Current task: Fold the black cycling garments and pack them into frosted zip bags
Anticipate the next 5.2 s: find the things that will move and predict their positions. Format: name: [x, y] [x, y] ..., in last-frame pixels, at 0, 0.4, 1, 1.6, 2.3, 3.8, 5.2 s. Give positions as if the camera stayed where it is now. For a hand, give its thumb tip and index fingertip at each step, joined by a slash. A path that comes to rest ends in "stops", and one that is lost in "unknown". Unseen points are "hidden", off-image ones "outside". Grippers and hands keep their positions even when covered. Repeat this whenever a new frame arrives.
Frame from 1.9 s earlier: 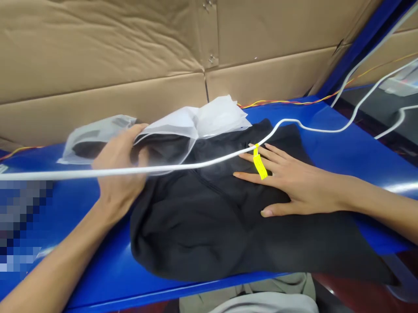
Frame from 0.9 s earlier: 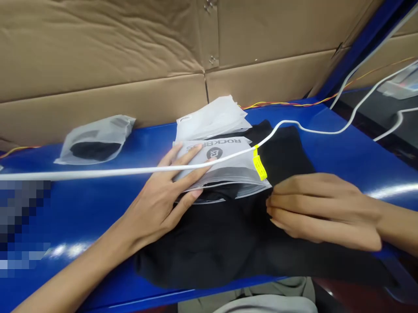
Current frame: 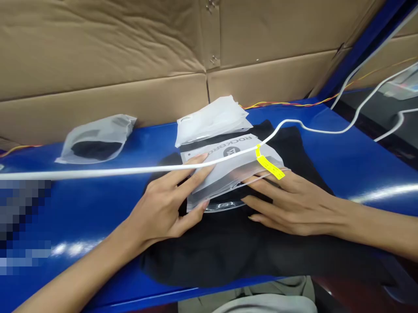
frosted zip bag with ROCKBROS logo: [229, 170] [230, 166] [229, 166] [220, 154] [197, 130] [191, 120] [193, 150]
black cycling garment with white lettering: [229, 193] [232, 197] [252, 222] [255, 232] [262, 236] [255, 225] [240, 197]
empty frosted zip bag: [213, 120] [213, 120] [213, 120] [209, 115] hidden [152, 102] [154, 124]
left hand: [201, 197]/[212, 167] [198, 197]/[214, 168] [194, 191]/[215, 168] [175, 169]/[199, 152] [159, 150]/[176, 136] [155, 151]/[170, 129] [198, 182]/[201, 153]
right hand: [252, 211]/[247, 203] [270, 215]/[259, 217] [272, 235]/[267, 239] [276, 249]/[281, 253] [282, 223]/[251, 224] [271, 218]/[271, 232] [265, 208]/[240, 188]

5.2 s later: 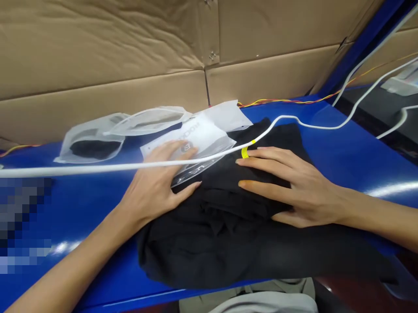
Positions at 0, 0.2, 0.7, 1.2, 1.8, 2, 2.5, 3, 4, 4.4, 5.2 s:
frosted zip bag with ROCKBROS logo: [191, 148] [191, 146] [129, 140] [125, 159] [117, 177] stops
black cycling garment with white lettering: [238, 196] [237, 196] [237, 196] [237, 196] [236, 191] [236, 191] [233, 187] [233, 178] [233, 182] [234, 183] [230, 185]
empty frosted zip bag: [152, 120] [152, 120] [140, 92] [161, 123] stops
left hand: [196, 181]/[199, 151] [190, 174]/[192, 146] [140, 156]/[150, 124] [155, 167]/[141, 141] [211, 206]/[201, 187] [207, 195]/[202, 185] [201, 173]/[197, 170] [207, 184]/[193, 140] [202, 185]/[191, 140] [204, 180]/[194, 148] [207, 196]/[213, 186]
right hand: [264, 207]/[239, 187] [262, 208]/[239, 187] [262, 209]/[240, 187] [264, 205]/[241, 187] [255, 203]/[240, 167] [262, 211]/[236, 169] [256, 217]/[242, 171] [268, 169]/[258, 141] [262, 170]/[252, 133] [264, 173]/[256, 135] [259, 183]/[253, 174]

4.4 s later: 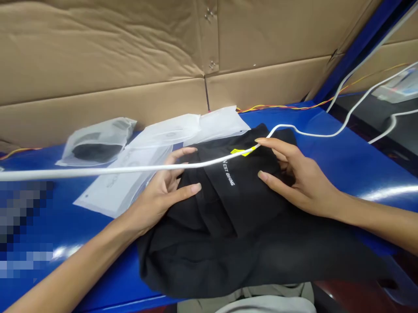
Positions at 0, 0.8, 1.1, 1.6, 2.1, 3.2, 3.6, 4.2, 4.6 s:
black cycling garment with white lettering: [234, 187] [230, 188] [227, 190] [227, 187] [226, 172] [221, 170] [225, 169] [231, 174] [240, 216]
left hand: [206, 184]/[196, 153] [209, 199]/[214, 189] [213, 207]/[217, 188] [206, 196]/[213, 179] [190, 185]/[193, 154] [163, 148]/[160, 142] [174, 157]/[169, 155] [176, 220]/[164, 225] outside/[150, 296]
right hand: [262, 177]/[255, 142] [258, 186]/[253, 177] [262, 209]/[226, 203] [270, 217]/[247, 205] [268, 175]/[279, 163] [278, 142]/[278, 137] [285, 145]/[280, 139] [301, 176]/[287, 171] [366, 215]/[357, 241]

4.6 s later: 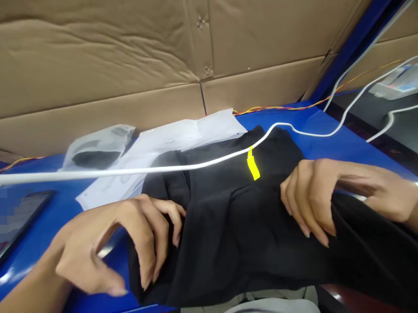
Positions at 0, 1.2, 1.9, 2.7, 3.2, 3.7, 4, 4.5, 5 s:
frosted zip bag with barcode label: [98, 148] [98, 148] [98, 148] [110, 146] [146, 155] [197, 185] [199, 186] [209, 184] [216, 184]
black cycling garment with white lettering: [96, 159] [96, 159] [102, 153] [105, 150] [139, 159] [196, 200] [195, 202] [205, 197] [218, 197]
left hand: outside/[145, 306] [177, 180]/[191, 168] [129, 153]/[120, 133] [115, 148]/[93, 136] [144, 151]/[134, 135] [184, 185]/[180, 150] [191, 191]/[175, 141] [174, 182]/[184, 153] [189, 199]/[200, 179]
right hand: [353, 223]/[349, 247] [258, 214]/[234, 174] [260, 214]/[236, 177] [260, 212]/[236, 177] [260, 212]/[236, 177] [258, 211]/[237, 178] [257, 210]/[240, 187] [295, 243]/[277, 249] [250, 212]/[237, 196]

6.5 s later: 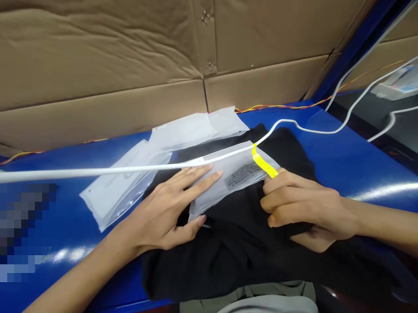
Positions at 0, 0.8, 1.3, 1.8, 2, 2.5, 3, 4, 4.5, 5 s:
frosted zip bag with barcode label: [227, 177] [228, 178] [218, 177] [214, 176] [209, 174] [163, 149] [157, 151] [139, 157] stops
black cycling garment with white lettering: [242, 209] [263, 234] [263, 238] [264, 244] [268, 256] [271, 239] [271, 232] [252, 202] [248, 196] [233, 188]
left hand: [202, 214]/[221, 175] [196, 205]/[227, 194] [166, 190]/[194, 186] [179, 186]/[196, 182] [171, 187]/[185, 189] [139, 169]/[137, 171] unknown
right hand: [278, 220]/[267, 229] [279, 243]/[262, 230] unknown

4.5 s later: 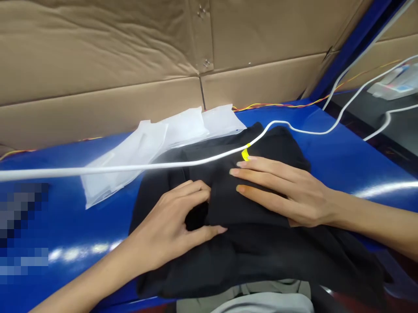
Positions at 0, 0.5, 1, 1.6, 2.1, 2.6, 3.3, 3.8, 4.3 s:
black cycling garment with white lettering: [242, 196] [227, 188] [225, 182] [222, 178] [223, 184] [232, 180] [225, 174] [227, 169] [224, 167]
right hand: [265, 205]/[238, 193] [260, 215]/[242, 189] [267, 169]/[259, 149] [263, 168]/[250, 139] [250, 211]/[232, 186] [271, 178]/[280, 188] [272, 148]/[281, 146] [270, 144]/[269, 126] [265, 142]/[272, 132]

